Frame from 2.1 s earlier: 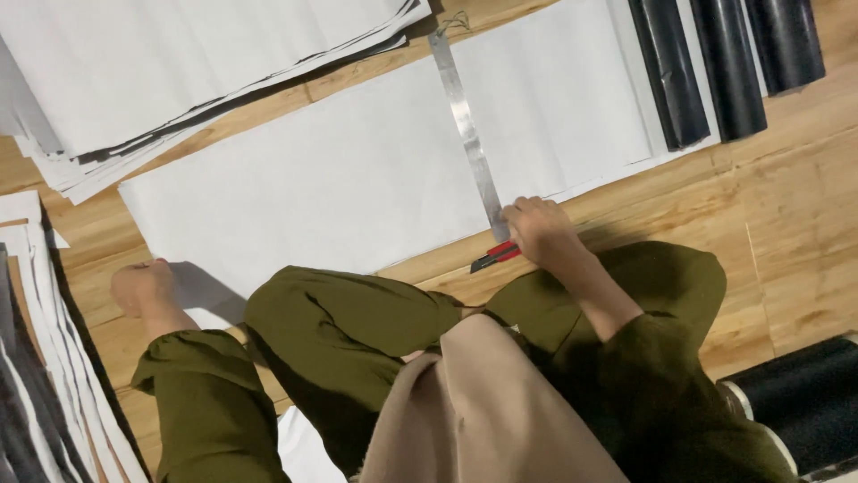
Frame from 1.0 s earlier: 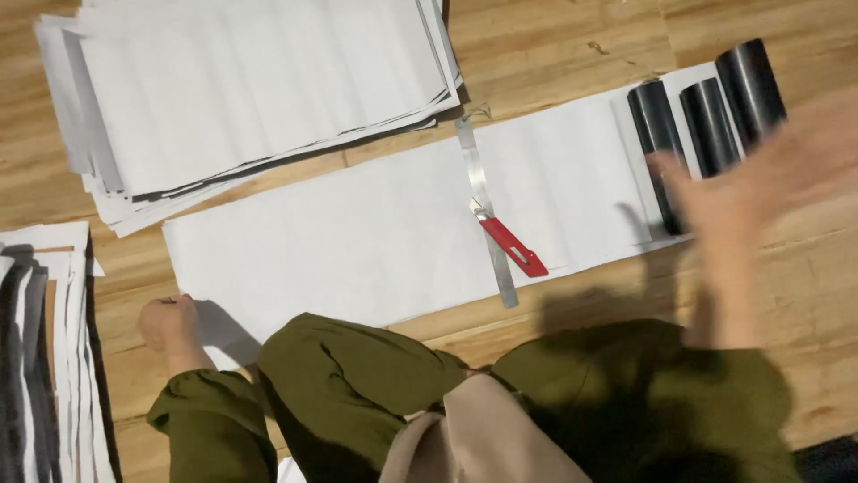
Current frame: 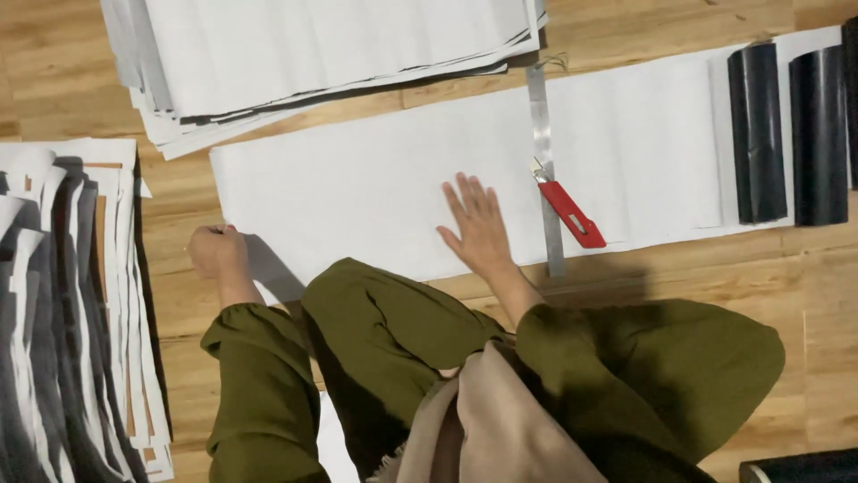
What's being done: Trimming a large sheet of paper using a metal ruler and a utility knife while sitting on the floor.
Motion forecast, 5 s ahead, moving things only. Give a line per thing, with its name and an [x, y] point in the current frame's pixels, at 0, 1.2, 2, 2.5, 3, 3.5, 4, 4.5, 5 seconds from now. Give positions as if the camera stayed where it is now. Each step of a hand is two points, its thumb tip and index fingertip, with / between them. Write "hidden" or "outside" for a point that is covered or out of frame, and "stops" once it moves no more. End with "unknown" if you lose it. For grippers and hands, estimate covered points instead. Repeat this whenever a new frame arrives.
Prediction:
red utility knife: [568, 209] [568, 209] [567, 211] [574, 203] [592, 198] [587, 197] [588, 199] [597, 196] [586, 193]
right hand: [435, 228]/[442, 185] [691, 200]/[723, 185] [576, 255]/[588, 227] [574, 232]/[589, 219] [562, 225]/[583, 229] [563, 226]/[582, 230] [566, 226]/[583, 230] [570, 224]/[586, 230] [557, 220]/[584, 229]

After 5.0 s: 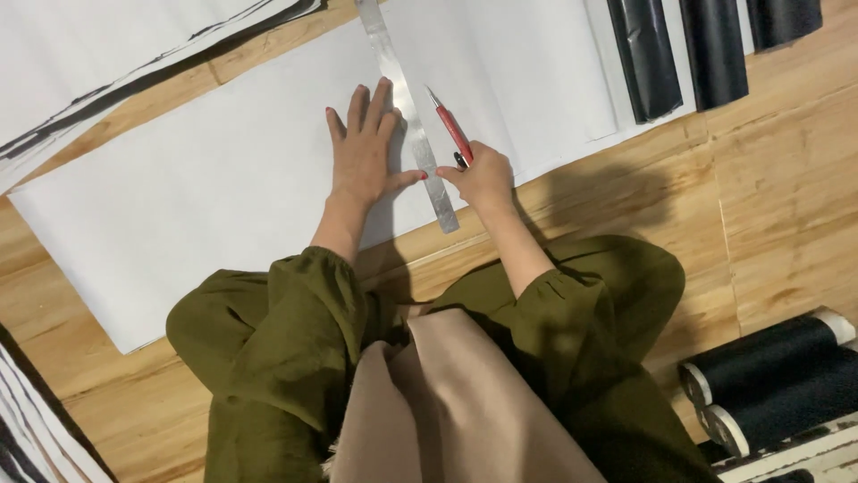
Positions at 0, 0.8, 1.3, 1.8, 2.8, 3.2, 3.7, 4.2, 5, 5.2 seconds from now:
red utility knife: [454, 131] [453, 134] [455, 132] [455, 131] [457, 132] [459, 112] [414, 39] [469, 157] [457, 163] [464, 150]
left hand: [423, 177]/[393, 119] [430, 172]/[400, 97] [430, 172]/[400, 97] [427, 177]/[400, 101] [410, 147]/[390, 69] [405, 130]/[386, 59] [417, 160]/[386, 59] stops
right hand: [436, 169]/[466, 172] [446, 170]/[463, 170] [444, 171]/[461, 172] [445, 171]/[461, 171] [438, 170]/[466, 170] [445, 144]/[457, 141] [417, 78]/[421, 22] [440, 196]/[468, 190] [437, 207]/[466, 197] [441, 174]/[463, 188]

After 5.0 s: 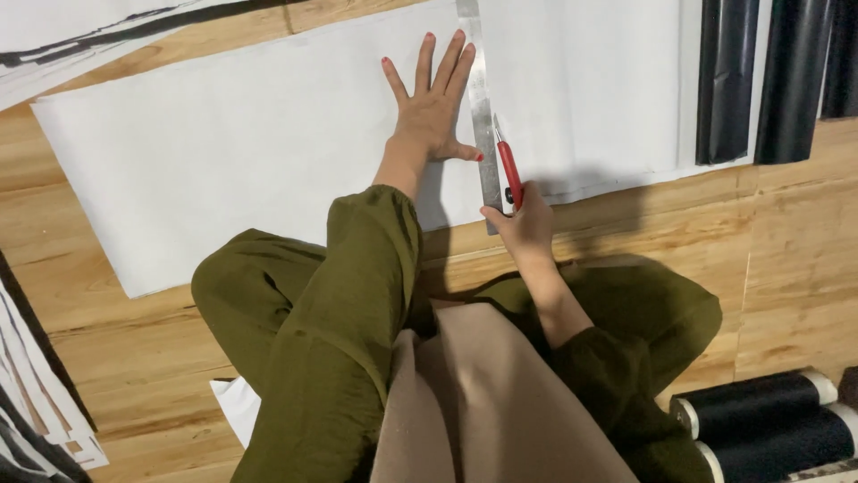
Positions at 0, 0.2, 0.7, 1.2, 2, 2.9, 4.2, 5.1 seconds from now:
red utility knife: [509, 168] [527, 158] [502, 28] [484, 24] [485, 62] [500, 158] [526, 241] [487, 32]
left hand: [479, 162]/[469, 48] [478, 163]/[468, 48] [475, 154]/[471, 47] [476, 154]/[467, 45] [468, 116]/[466, 45] [459, 120]/[467, 43] [463, 136]/[465, 42] [476, 157]/[467, 43]
right hand: [482, 209]/[513, 204] [502, 178]/[519, 196] [498, 70]/[507, 15] [481, 65]/[489, 16] [485, 104]/[492, 54] [496, 199]/[504, 155] [524, 275]/[530, 227] [488, 64]/[491, 10]

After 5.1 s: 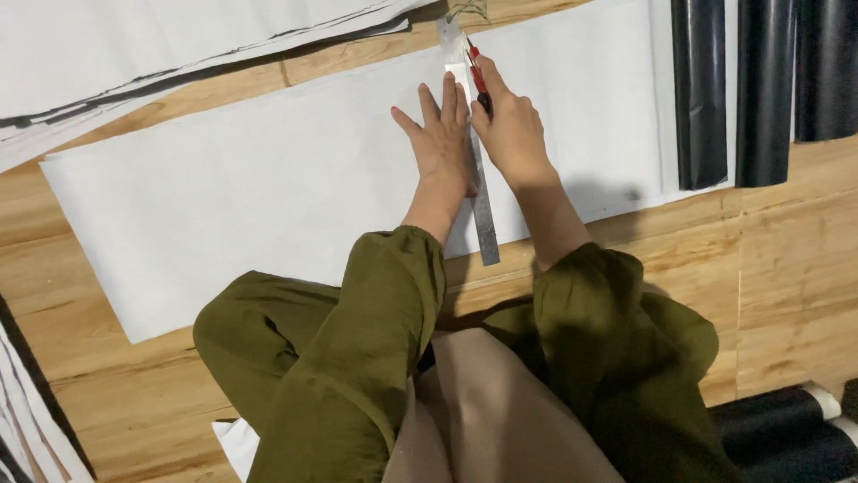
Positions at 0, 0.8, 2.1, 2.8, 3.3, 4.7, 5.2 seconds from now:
red utility knife: [479, 78] [511, 272] [478, 78] [508, 267] [524, 224] [474, 81] [479, 113]
left hand: [473, 190]/[460, 86] [463, 181]/[460, 85] [472, 196]/[459, 87] [467, 188]/[460, 87] [473, 197]/[458, 86] [467, 178]/[457, 87] [459, 168]/[457, 87]
right hand: [481, 107]/[481, 58] [512, 309]/[515, 263] [482, 108]/[479, 63] [509, 303]/[513, 258] [524, 260]/[529, 209] [474, 120]/[476, 70] [479, 149]/[483, 98]

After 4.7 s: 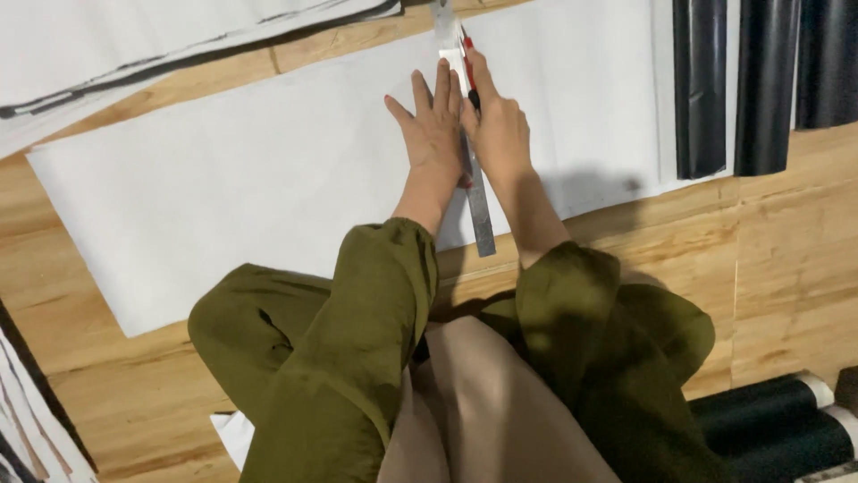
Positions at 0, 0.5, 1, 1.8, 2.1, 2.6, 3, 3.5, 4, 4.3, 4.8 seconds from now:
red utility knife: [471, 70] [476, 102] [508, 270] [471, 60] [472, 68] [492, 177] [510, 272] [511, 175] [470, 63] [480, 117] [511, 272]
left hand: [464, 169]/[454, 76] [457, 159]/[453, 76] [469, 185]/[454, 75] [472, 189]/[454, 78] [470, 188]/[454, 78] [466, 179]/[454, 76] [453, 166]/[454, 77] [469, 184]/[454, 77] [470, 188]/[453, 77] [455, 160]/[453, 78] [463, 177]/[454, 77]
right hand: [471, 109]/[473, 58] [476, 139]/[480, 87] [508, 305]/[511, 257] [474, 97]/[472, 48] [474, 102]/[473, 52] [491, 209]/[492, 156] [509, 306]/[513, 262] [512, 216]/[515, 163] [476, 99]/[470, 46] [482, 153]/[481, 101] [511, 316]/[512, 268]

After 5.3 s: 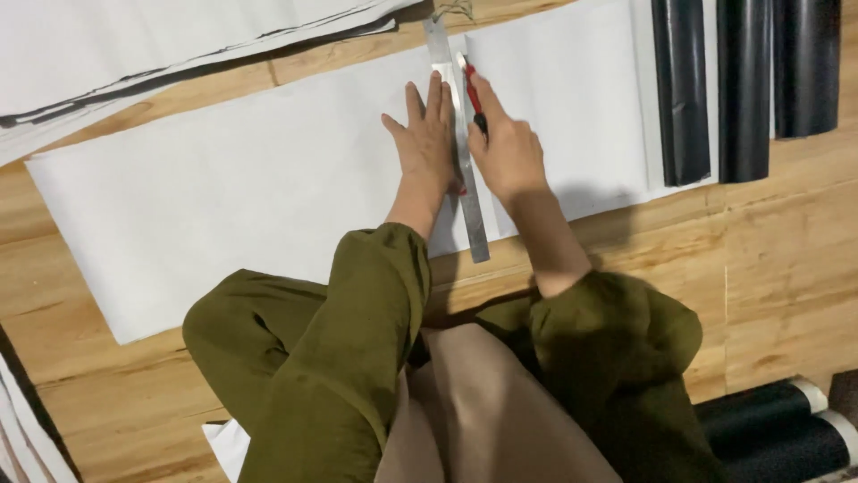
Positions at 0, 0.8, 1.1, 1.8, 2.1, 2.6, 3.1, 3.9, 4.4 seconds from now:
red utility knife: [473, 93] [493, 234] [505, 280] [464, 80] [473, 128] [504, 282] [464, 79] [504, 281] [484, 140]
left hand: [464, 196]/[445, 88] [438, 162]/[446, 90] [462, 193]/[445, 89] [459, 187]/[444, 88] [443, 168]/[443, 89] [457, 189]/[444, 90] [459, 191]/[443, 89] [453, 185]/[444, 87] [458, 191]/[444, 89]
right hand: [477, 135]/[476, 82] [494, 266]/[496, 226] [507, 320]/[506, 271] [468, 104]/[462, 54] [476, 159]/[470, 108] [507, 315]/[507, 269] [470, 105]/[463, 70] [505, 317]/[503, 268] [487, 177]/[488, 124]

